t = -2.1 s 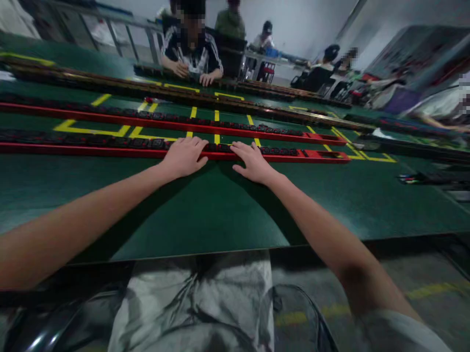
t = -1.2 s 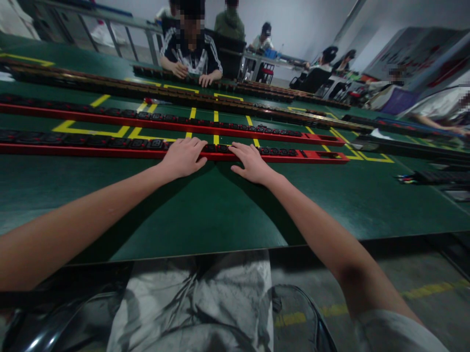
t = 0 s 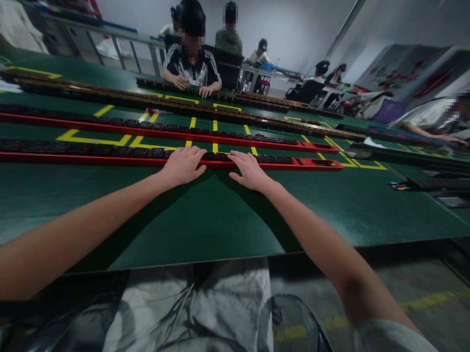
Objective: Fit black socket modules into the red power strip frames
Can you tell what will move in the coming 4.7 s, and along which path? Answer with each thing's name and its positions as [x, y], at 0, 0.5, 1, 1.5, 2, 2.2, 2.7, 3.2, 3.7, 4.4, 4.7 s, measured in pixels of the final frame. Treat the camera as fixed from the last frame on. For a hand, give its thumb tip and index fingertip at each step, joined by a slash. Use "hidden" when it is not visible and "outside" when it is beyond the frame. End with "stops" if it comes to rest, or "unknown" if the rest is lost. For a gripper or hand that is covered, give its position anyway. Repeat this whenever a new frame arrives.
right hand: [230, 174]/[224, 156] [225, 170]/[221, 153] [219, 170]/[214, 153] stops

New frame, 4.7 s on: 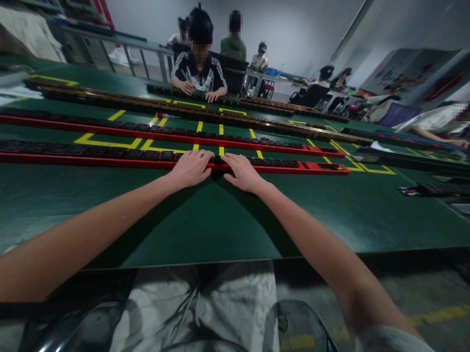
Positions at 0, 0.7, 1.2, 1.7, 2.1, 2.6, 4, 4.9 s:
long red power strip frame with black socket modules: [217, 163] [217, 163] [217, 164] [217, 164] [217, 164] [217, 163] [229, 164] [223, 164]
right hand: [224, 174]/[218, 157] [224, 175]/[218, 157] [224, 175]/[218, 157] [224, 174]/[218, 157] [225, 174]/[219, 158] [226, 175]/[218, 158] [245, 170]/[244, 157] [235, 169]/[231, 157]

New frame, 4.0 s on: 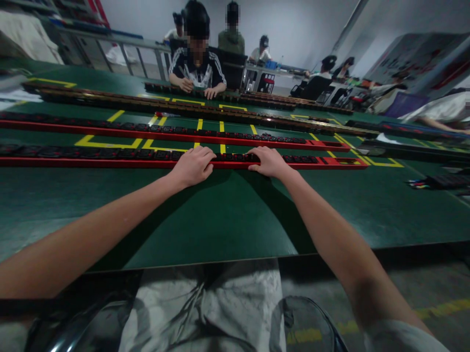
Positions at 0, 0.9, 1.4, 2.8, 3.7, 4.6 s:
right hand: [248, 167]/[246, 154] [238, 167]/[233, 155] [235, 166]/[231, 156] [227, 174]/[217, 159] stops

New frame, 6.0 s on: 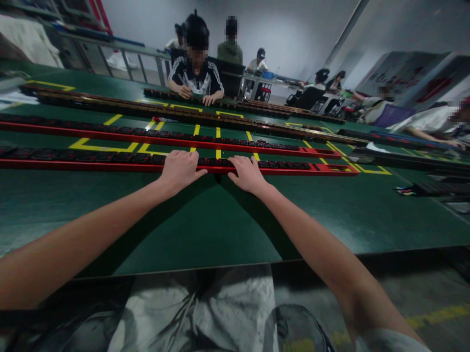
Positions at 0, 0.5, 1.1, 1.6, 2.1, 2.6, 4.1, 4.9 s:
left hand: [206, 169]/[194, 164] [204, 170]/[196, 162] [201, 168]/[196, 162] [204, 169]/[208, 159] [203, 167]/[207, 161] [203, 168]/[209, 162] [196, 168]/[199, 156] [196, 169]/[200, 157]
right hand: [229, 172]/[226, 159] [229, 172]/[227, 159] [226, 172]/[226, 159] [241, 169]/[237, 158] [223, 177]/[215, 163] stops

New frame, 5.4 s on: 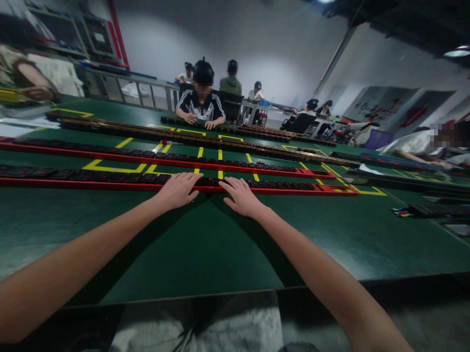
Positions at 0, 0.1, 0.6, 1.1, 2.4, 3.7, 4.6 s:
left hand: [199, 190]/[202, 176] [199, 190]/[202, 177] [198, 190]/[202, 178] [197, 180]/[196, 180] [197, 184]/[199, 181] [196, 187]/[199, 183] [189, 188]/[186, 178]

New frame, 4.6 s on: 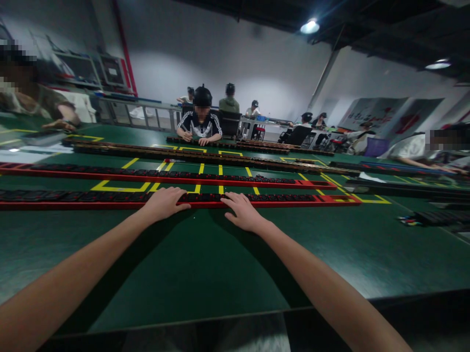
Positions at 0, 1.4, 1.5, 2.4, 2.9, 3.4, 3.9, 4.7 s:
left hand: [190, 204]/[187, 194] [204, 211]/[201, 202] [204, 211]/[201, 201] [205, 211]/[201, 202] [205, 212]/[206, 196] stops
right hand: [225, 215]/[219, 200] [218, 214]/[215, 199] [218, 215]/[215, 199] [219, 217]/[210, 204] [219, 218]/[210, 204] [220, 217]/[211, 204] [220, 217]/[210, 203] [224, 213]/[224, 200]

